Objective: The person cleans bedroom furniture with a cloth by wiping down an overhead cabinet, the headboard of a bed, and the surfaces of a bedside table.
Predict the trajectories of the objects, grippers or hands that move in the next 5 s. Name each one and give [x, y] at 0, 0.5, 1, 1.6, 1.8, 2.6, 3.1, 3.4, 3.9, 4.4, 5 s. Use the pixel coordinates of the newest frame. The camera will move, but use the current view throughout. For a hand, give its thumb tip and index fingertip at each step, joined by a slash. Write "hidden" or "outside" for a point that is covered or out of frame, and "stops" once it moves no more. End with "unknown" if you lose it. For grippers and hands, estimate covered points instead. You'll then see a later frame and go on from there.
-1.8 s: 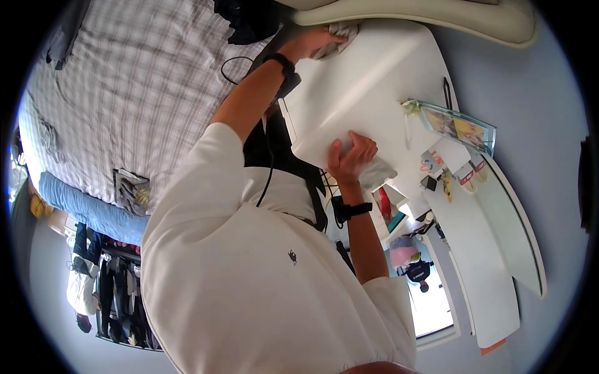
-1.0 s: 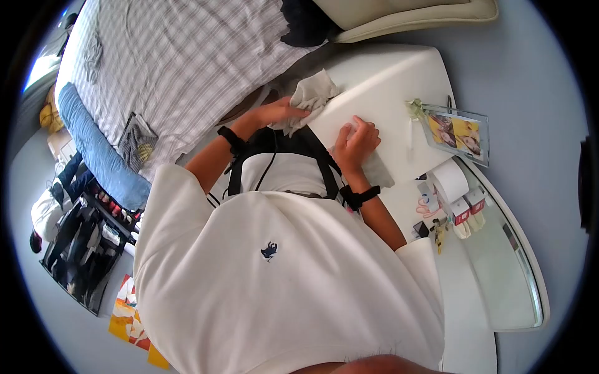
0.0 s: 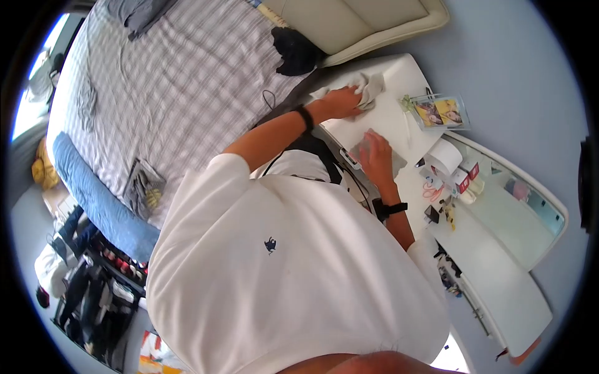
crumpled off-white cleaning cloth: [365, 90] [352, 113] [378, 88] [354, 122] [360, 113] [301, 41] outside outside outside hidden outside
left hand: [360, 114]/[357, 99] [337, 138]/[350, 121] [367, 113]/[382, 97] [338, 139]/[350, 126] [343, 132]/[358, 119] [303, 48]/[306, 41] outside outside outside unknown
right hand: [362, 150]/[366, 134] [355, 161]/[363, 141] [363, 157]/[361, 141] [363, 154]/[361, 142] [364, 149]/[364, 138] [380, 3]/outside outside outside outside stops

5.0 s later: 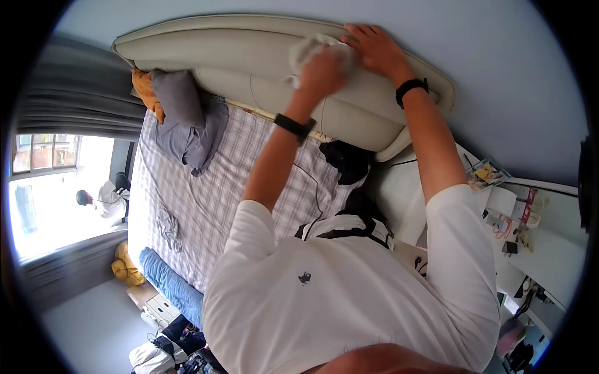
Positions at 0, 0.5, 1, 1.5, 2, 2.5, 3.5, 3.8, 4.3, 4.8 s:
crumpled off-white cleaning cloth: [314, 52] [237, 50] [265, 37] [313, 47] [315, 54] [320, 56] [374, 73] [311, 53] [411, 97] [328, 60]
left hand: [336, 71]/[334, 54] [248, 54]/[223, 43] [286, 56]/[286, 39] [347, 70]/[348, 53] [346, 72]/[348, 55] [354, 73]/[353, 56] [380, 92]/[369, 67] [324, 71]/[321, 53] [428, 123]/[428, 105] [336, 77]/[326, 52]
right hand: [356, 48]/[344, 38] [357, 47]/[346, 37] [355, 49]/[345, 38] [355, 46]/[344, 38] [355, 46]/[345, 36] [358, 43]/[350, 37] [446, 123]/[456, 117] [440, 86]/[454, 84] [442, 89]/[455, 85] [444, 92]/[453, 87]

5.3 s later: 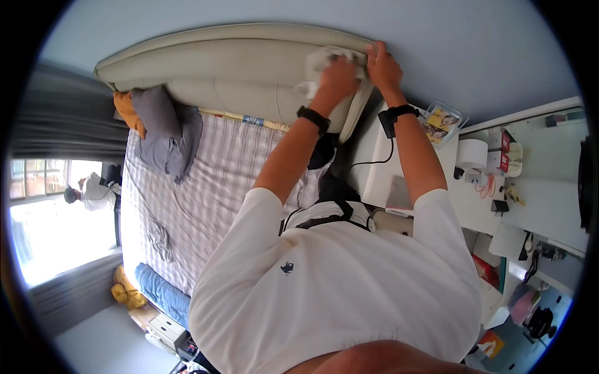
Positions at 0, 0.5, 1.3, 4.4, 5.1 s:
crumpled off-white cleaning cloth: [325, 65] [313, 144] [282, 96] hidden [289, 103]
left hand: [351, 79]/[349, 64] [309, 125]/[305, 122] [284, 96]/[277, 94] unknown
right hand: [368, 48]/[377, 42] [369, 50]/[379, 40] [254, 53]/[242, 39] unknown

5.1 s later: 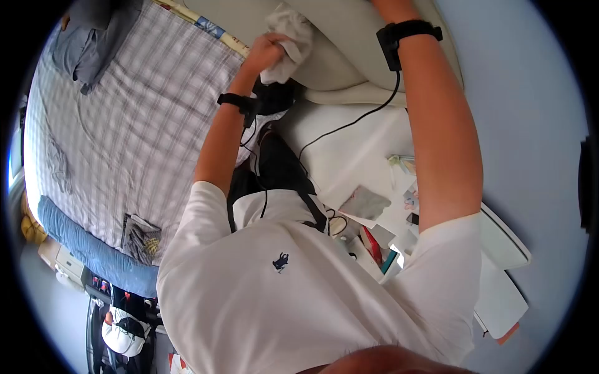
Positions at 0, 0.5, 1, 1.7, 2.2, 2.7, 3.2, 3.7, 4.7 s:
crumpled off-white cleaning cloth: [290, 42] [331, 98] outside [388, 227] [394, 235] [375, 222] [375, 218] [373, 229] [357, 227]
flat gray and pink cloth: [365, 203] [365, 203] [365, 203] [365, 203] [365, 203] [360, 192] [359, 189] [360, 191] [349, 193]
left hand: [284, 57]/[299, 53] [334, 95]/[342, 88] [362, 13]/[396, 5] [368, 261]/[390, 244] [356, 223]/[372, 219] [347, 216]/[362, 206] [349, 209]/[359, 200] [338, 215]/[357, 210] [329, 210]/[343, 214]
right hand: outside outside [322, 199]/[331, 165] [361, 234]/[378, 219] [392, 237]/[400, 235] [378, 225]/[388, 223] [379, 223]/[383, 221] [378, 223]/[383, 220] [357, 227]/[363, 222]

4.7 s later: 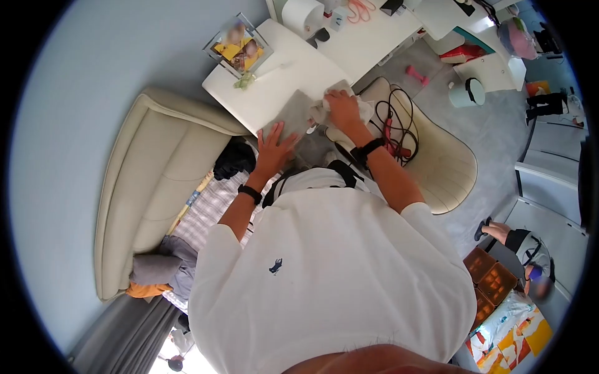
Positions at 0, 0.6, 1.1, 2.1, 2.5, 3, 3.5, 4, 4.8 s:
crumpled off-white cleaning cloth: [337, 107] [340, 98] [326, 111] [310, 97] [308, 97] [323, 87] [303, 117] [329, 94] [342, 93]
flat gray and pink cloth: [289, 119] [295, 124] [292, 118] [265, 105] [263, 103] [256, 105] [255, 112] [258, 113] [287, 111]
left hand: [288, 149]/[294, 134] [282, 143]/[290, 132] [303, 134]/[305, 126] [259, 116]/[261, 107] [251, 105]/[261, 98] [252, 106]/[254, 86] [258, 126]/[243, 90] [254, 127]/[249, 92] [284, 127]/[285, 105]
right hand: [335, 107]/[331, 99] [337, 96]/[331, 84] [333, 106]/[330, 101] [314, 103]/[314, 86] [297, 112]/[293, 96] [323, 93]/[319, 79] [306, 130]/[298, 120] [327, 97]/[331, 85] [341, 87]/[347, 82]

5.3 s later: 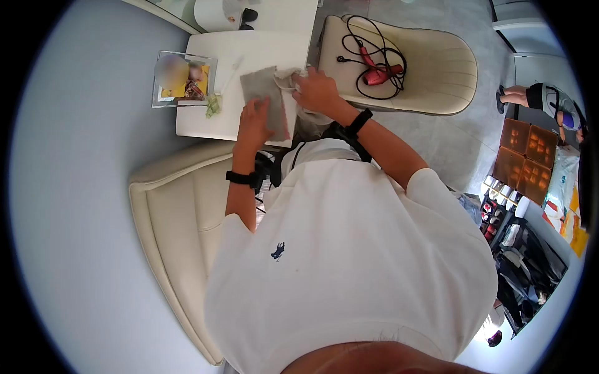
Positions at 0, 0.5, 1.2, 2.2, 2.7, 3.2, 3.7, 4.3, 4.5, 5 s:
crumpled off-white cleaning cloth: [296, 88] [308, 59] [307, 52] [304, 63] [369, 87] [460, 98] [470, 85] [455, 99] [457, 96] [463, 62]
flat gray and pink cloth: [265, 101] [259, 90] stops
left hand: [270, 127]/[267, 97] [273, 126]/[267, 93] [279, 87]/[256, 73] [277, 86]/[254, 72] [359, 90]/[360, 48] [438, 94]/[449, 83] [455, 98]/[469, 100] [439, 122]/[443, 103] [455, 118]/[453, 100] [482, 76]/[463, 56]
right hand: [295, 93]/[297, 80] [302, 49]/[307, 41] [297, 57]/[303, 40] [299, 69]/[299, 52] [360, 82]/[358, 76] [473, 99]/[477, 87] [465, 96]/[482, 89] [455, 111]/[471, 106] [465, 103]/[476, 101] [467, 52]/[464, 57]

